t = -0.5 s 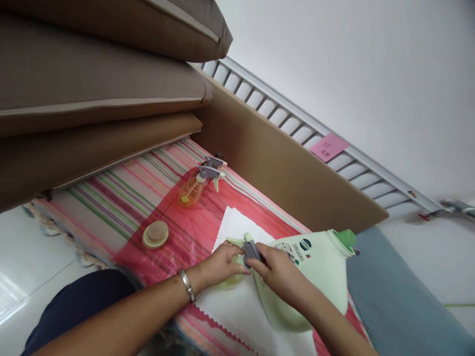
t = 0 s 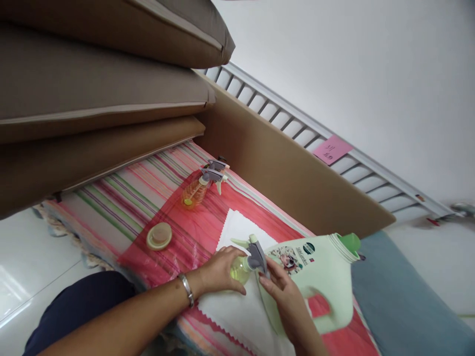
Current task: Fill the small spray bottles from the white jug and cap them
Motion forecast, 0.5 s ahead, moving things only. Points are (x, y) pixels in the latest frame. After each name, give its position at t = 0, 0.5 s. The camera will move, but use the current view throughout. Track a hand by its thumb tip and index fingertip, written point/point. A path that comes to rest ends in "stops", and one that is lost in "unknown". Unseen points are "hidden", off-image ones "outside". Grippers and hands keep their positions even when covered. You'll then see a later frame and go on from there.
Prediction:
right hand: (260, 271)/(259, 252) (248, 264)/(248, 248)

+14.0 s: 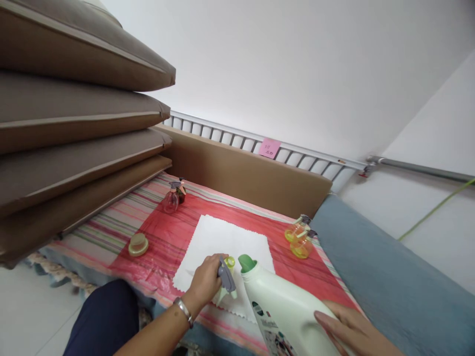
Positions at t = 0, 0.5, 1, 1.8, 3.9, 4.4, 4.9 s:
white detergent jug: (289, 316) (287, 304) (289, 299) (297, 298) (305, 300) stops
right hand: (314, 307)/(323, 333) (300, 299)/(313, 317) (297, 289)/(309, 302) (299, 284)/(309, 296) (296, 281)/(306, 289) stops

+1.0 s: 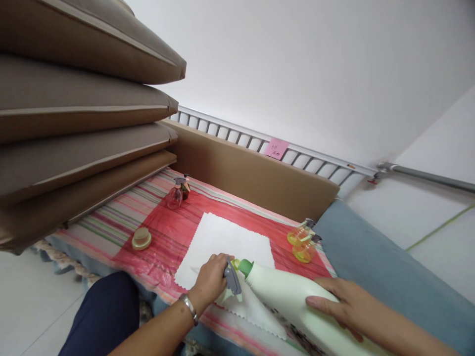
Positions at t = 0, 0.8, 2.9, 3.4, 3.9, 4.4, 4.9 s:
white detergent jug: (301, 309) (310, 308) (317, 311) (318, 312) stops
right hand: (304, 295)/(315, 309) (306, 290)/(316, 303) (303, 287)/(313, 296) (303, 287)/(312, 296) stops

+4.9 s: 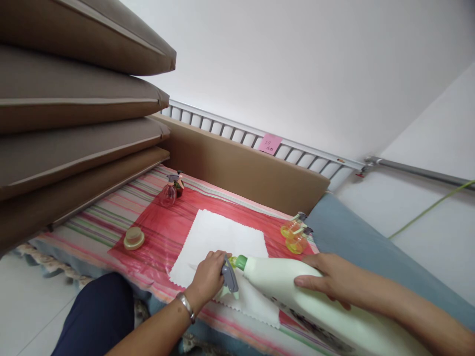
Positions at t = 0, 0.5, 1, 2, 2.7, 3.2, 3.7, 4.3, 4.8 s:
white detergent jug: (312, 304) (312, 303) (313, 303) (268, 236) (273, 237) stops
yellow spray bottle: (226, 272) (226, 272) (225, 271) (224, 261) (226, 266) (234, 252) (239, 262) (226, 270) (225, 270)
grey trigger spray head: (229, 277) (229, 277) (229, 276) (219, 263) (216, 260) (219, 240) (227, 223) (224, 210) (222, 212)
left hand: (219, 273)/(232, 257) (219, 273)/(232, 257) (219, 272)/(232, 257) (220, 262)/(226, 249) (225, 260)/(221, 250) (234, 242)/(226, 234) (246, 222)/(235, 211) (244, 209)/(236, 198) (242, 210)/(235, 199)
right hand: (295, 278)/(302, 284) (294, 277)/(301, 283) (297, 279)/(304, 286) (274, 239)/(277, 246) (288, 253)/(285, 249) (248, 260)/(238, 254) (253, 265)/(240, 255) (241, 269)/(229, 259) (239, 268)/(228, 258)

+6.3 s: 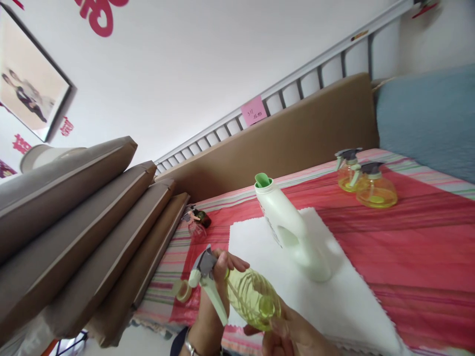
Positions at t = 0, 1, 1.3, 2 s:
right hand: (272, 309)/(251, 291) (273, 285)/(248, 306) (276, 285)/(246, 304) (274, 299)/(253, 287)

